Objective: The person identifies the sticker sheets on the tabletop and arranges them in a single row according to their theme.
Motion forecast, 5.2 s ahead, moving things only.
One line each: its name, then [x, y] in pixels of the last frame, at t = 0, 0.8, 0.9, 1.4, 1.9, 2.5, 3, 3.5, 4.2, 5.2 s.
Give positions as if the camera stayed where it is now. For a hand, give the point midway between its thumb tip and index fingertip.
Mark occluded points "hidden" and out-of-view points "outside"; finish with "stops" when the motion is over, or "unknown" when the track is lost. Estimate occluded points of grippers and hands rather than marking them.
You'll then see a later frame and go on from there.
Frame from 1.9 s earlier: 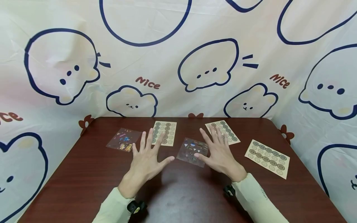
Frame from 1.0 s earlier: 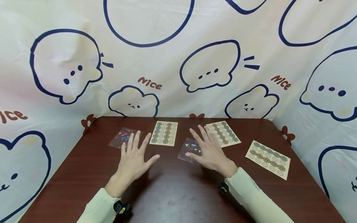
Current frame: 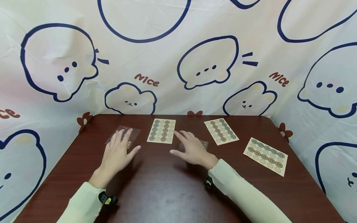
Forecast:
clear sticker sheet with colorful cartoon figures: [123, 136] [123, 136] [123, 136] [123, 136] [123, 136] [124, 139] [125, 141] [125, 147] [125, 151] [125, 151]
left hand: [132, 138] [119, 138] [119, 138] [113, 137] [114, 138] [115, 144] [112, 138] [113, 145] [114, 150] [114, 151]
right hand: [168, 141] [154, 141] [153, 141] [148, 143] [145, 145] [139, 148] [133, 151] [132, 150] [131, 153] [132, 154]

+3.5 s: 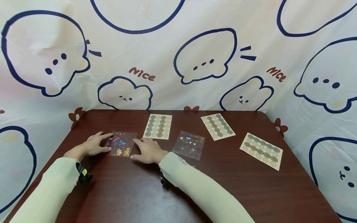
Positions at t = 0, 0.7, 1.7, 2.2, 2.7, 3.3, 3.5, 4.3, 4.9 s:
clear sticker sheet with colorful cartoon figures: [120, 144] [121, 149] [120, 148] [120, 148] [121, 143] [121, 139] [123, 140] [127, 148] [125, 156]
left hand: [108, 142] [109, 147] [109, 149] [109, 145] [108, 135] [106, 130] [108, 131] [110, 144] [110, 151]
right hand: [128, 147] [127, 150] [127, 151] [128, 150] [129, 140] [132, 135] [133, 135] [137, 144] [134, 152]

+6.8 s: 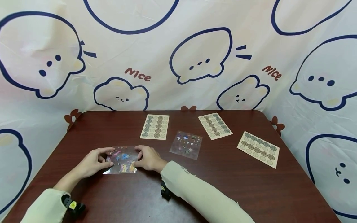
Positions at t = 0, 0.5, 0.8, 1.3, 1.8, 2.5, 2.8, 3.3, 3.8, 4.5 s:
left hand: [111, 157] [111, 157] [110, 158] [110, 158] [110, 159] [110, 159] [110, 159] [109, 155] [112, 149] [121, 148]
right hand: [130, 156] [130, 158] [130, 158] [130, 158] [130, 158] [130, 159] [130, 159] [129, 155] [132, 154] [142, 155]

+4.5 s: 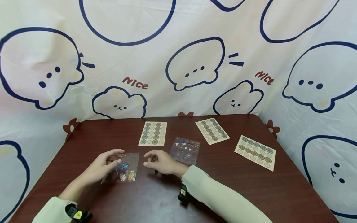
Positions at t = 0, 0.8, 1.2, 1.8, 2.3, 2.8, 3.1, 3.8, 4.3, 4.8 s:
left hand: [120, 155] [135, 154] [141, 152] [151, 152] [158, 153] [163, 151] [167, 149] [171, 147] [172, 149] [175, 153]
right hand: [140, 161] [155, 155] [163, 153] [172, 151] [179, 149] [187, 149] [189, 149] [189, 151] stops

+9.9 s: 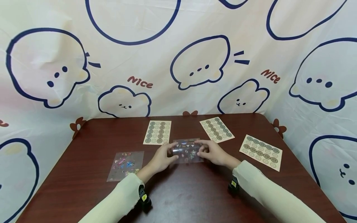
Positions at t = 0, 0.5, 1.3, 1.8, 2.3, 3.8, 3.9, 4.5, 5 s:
clear sticker sheet with small hearts and gems: [187, 151] [187, 152] [185, 156] [183, 158] [181, 162] [172, 167] [171, 167] [165, 164] [162, 163]
left hand: [175, 150] [174, 151] [172, 154] [169, 157] [166, 161] [157, 165] [156, 165] [149, 163] [147, 163]
right hand: [192, 148] [192, 150] [189, 154] [187, 156] [185, 159] [177, 163] [176, 163] [169, 162] [168, 162]

